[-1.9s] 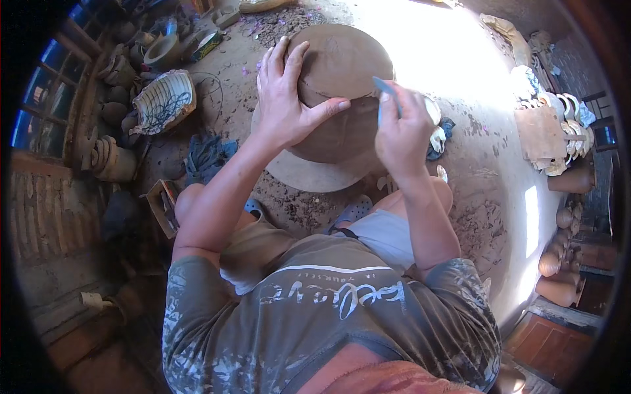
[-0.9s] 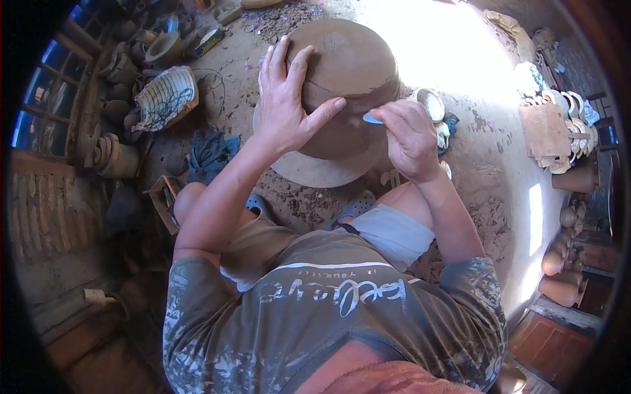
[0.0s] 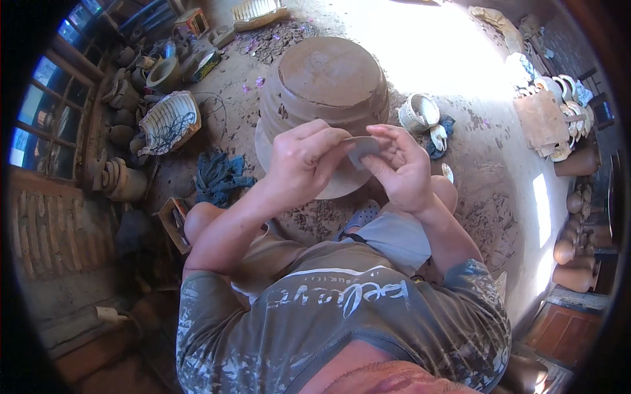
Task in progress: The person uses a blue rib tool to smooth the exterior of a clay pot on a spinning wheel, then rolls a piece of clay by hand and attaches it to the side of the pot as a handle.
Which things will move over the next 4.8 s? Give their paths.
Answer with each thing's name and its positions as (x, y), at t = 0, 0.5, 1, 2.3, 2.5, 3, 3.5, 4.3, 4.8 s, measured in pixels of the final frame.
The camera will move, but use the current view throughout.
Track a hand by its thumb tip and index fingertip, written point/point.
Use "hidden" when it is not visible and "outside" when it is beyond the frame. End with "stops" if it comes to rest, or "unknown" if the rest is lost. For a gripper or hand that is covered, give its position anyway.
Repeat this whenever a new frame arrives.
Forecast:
blue rib tool: (362, 151) (397, 71) (377, 83) (402, 63) (392, 70) (374, 84) (313, 99) (343, 25) (323, 29)
round pottery wheel: (321, 171) (321, 171) (321, 171) (321, 171) (321, 171) (321, 171) (321, 171) (321, 171) (289, 169)
left hand: (346, 150)/(349, 140) (345, 113)/(334, 72) (359, 110)/(340, 76) (326, 126)/(278, 54) (328, 128)/(278, 64) (344, 140)/(283, 84) (339, 135)/(277, 76) (359, 223)/(377, 192) (358, 141)/(286, 94)
right hand: (365, 158)/(362, 142) (394, 93)/(392, 85) (387, 98)/(383, 86) (403, 85)/(403, 78) (395, 90)/(395, 80) (379, 102)/(381, 92) (342, 114)/(340, 104) (339, 30)/(339, 20) (328, 29)/(323, 23)

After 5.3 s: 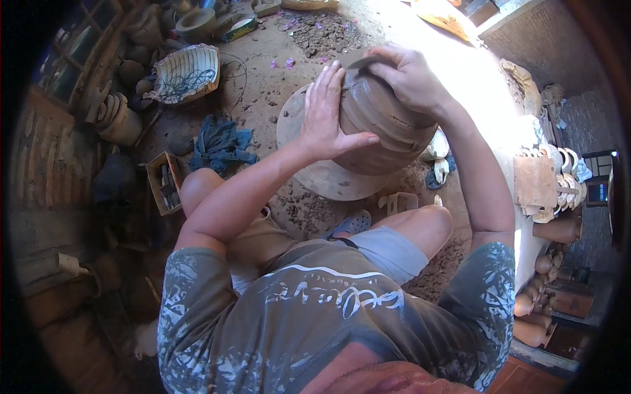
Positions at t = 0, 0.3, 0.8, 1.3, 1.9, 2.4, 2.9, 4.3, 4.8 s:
blue rib tool: (365, 63) (382, 49) (375, 97) (430, 129) (350, 66) (374, 44) (368, 95) (388, 188) (408, 177)
ribbed clay pot: (382, 115) (387, 113) (380, 110) (376, 109) (383, 108) (385, 104) (378, 108) (353, 99) (337, 92)
left hand: (375, 142)/(340, 68) (376, 141)/(333, 67) (358, 131)/(340, 58) (370, 182)/(382, 128) (374, 144)/(335, 68) (376, 148)/(339, 76) (342, 116)/(329, 47) (310, 59)/(307, 49) (299, 154)/(277, 131)
right hand: (371, 68)/(362, 61) (388, 53)/(380, 43) (381, 99)/(374, 92) (446, 133)/(437, 126) (358, 68)/(349, 60) (379, 49)/(368, 40) (376, 95)/(370, 90) (391, 193)/(391, 190) (412, 166)/(407, 160)

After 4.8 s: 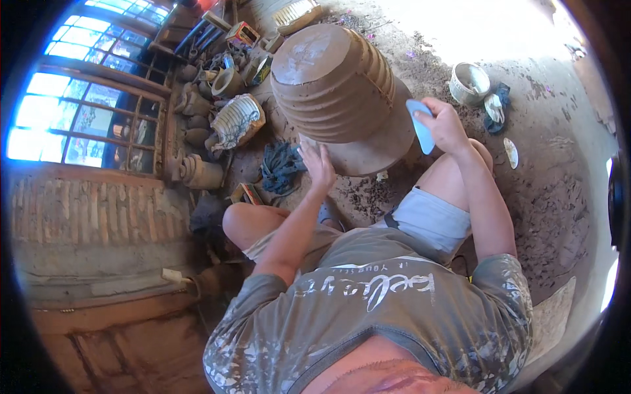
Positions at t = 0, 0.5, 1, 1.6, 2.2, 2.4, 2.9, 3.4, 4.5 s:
blue rib tool: (421, 125) (455, 101) (471, 109) (466, 111) (374, 88) (338, 88) (344, 97) (350, 95) (372, 108)
ribbed clay pot: (332, 84) (350, 80) (365, 75) (360, 77) (336, 81) stops
round pottery wheel: (365, 146) (369, 146) (366, 144) (352, 148) stops
left hand: (327, 148)/(305, 136) (355, 156)/(326, 143) (370, 169)/(365, 142) (364, 185)/(370, 155) (312, 114)/(278, 64) (326, 120)/(285, 71) unknown
right hand: (415, 112)/(413, 109) (449, 93)/(450, 82) (464, 96)/(465, 90) (462, 104)/(463, 93) (391, 94)/(371, 83) (358, 95)/(332, 87) (362, 100)/(340, 91) (366, 96)/(346, 89) (391, 114)/(373, 103)

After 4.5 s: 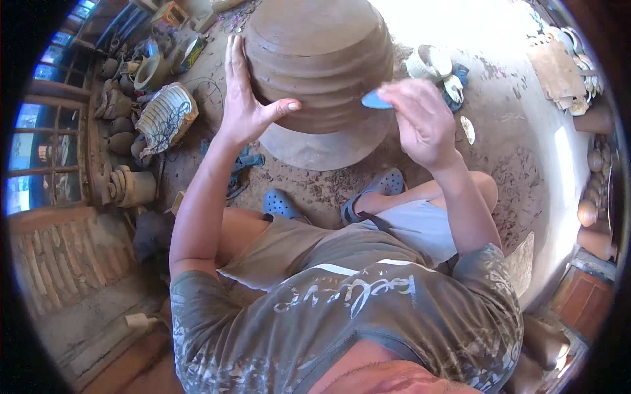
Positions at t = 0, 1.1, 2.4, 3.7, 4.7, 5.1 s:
blue rib tool: (378, 99) (369, 103) (383, 141) (376, 107) (350, 60) (402, 35)
left hand: (304, 108)/(233, 38) (305, 104)/(234, 40) (303, 103)/(305, 104) (303, 107)/(230, 30) unknown
right hand: (399, 107)/(383, 95) (392, 116)/(373, 102) (390, 139)/(384, 122) (401, 111)/(385, 101) (380, 61)/(359, 50) (412, 29)/(394, 18)

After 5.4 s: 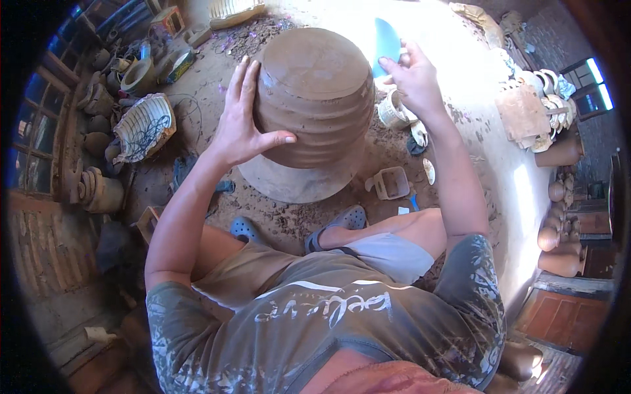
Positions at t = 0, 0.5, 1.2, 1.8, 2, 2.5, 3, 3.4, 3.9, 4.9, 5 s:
blue rib tool: (386, 47) (362, 73) (375, 59) (292, 118) (372, 64) (364, 52) (363, 73) (348, 74) (337, 84) (325, 126) (329, 138)
ribbed clay pot: (314, 97) (312, 97) (310, 99) (314, 92) (312, 100) (311, 100) (308, 104) (302, 104) (303, 102) (311, 97) (309, 102)
round pottery wheel: (301, 177) (301, 177) (301, 177) (301, 177) (301, 177) (301, 177) (287, 167) (293, 176) (301, 185) (295, 177) (289, 176)
left hand: (295, 141)/(253, 60) (310, 141)/(255, 71) (314, 136)/(254, 70) (300, 144)/(288, 97) (286, 136)/(254, 78) (315, 143)/(253, 78) (341, 165)/(283, 102) (323, 196)/(285, 121) (294, 141)/(237, 84) (313, 170)/(267, 113) (319, 188)/(287, 124)
right hand: (379, 61)/(381, 48) (370, 86)/(369, 74) (377, 76)/(379, 62) (302, 132)/(303, 116) (367, 83)/(365, 76) (371, 67)/(367, 57) (374, 92)/(371, 83) (358, 93)/(357, 83) (343, 110)/(342, 101) (330, 146)/(329, 135) (333, 161)/(331, 154)

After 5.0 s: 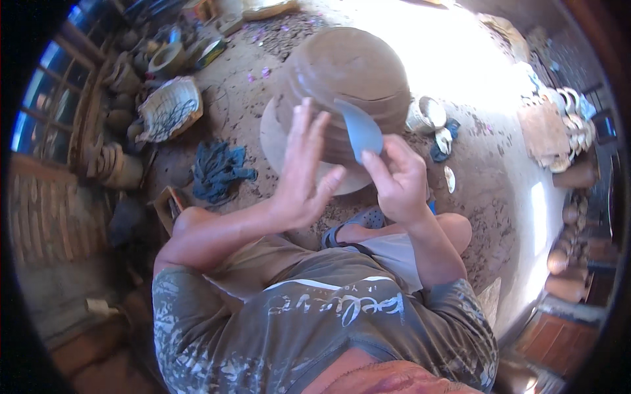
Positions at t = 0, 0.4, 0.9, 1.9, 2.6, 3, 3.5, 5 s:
blue rib tool: (362, 131) (422, 140) (397, 129) (359, 145) (368, 146) (366, 181) (369, 148) (363, 158)
ribbed clay pot: (345, 94) (336, 96) (336, 96) (351, 102) (360, 99) (359, 99) (360, 101) (362, 103)
left hand: (348, 179)/(322, 113) (350, 240)/(374, 205) (260, 120)/(232, 99) (324, 149)/(275, 69) (323, 149)/(269, 61) (317, 147)/(260, 61) (322, 146)/(266, 60) (323, 145)/(266, 60)
right hand: (364, 154)/(363, 147) (420, 152)/(416, 138) (406, 139)/(403, 126) (373, 155)/(365, 142) (376, 159)/(373, 147) (379, 178)/(368, 173) (372, 163)/(371, 152) (378, 164)/(369, 155)

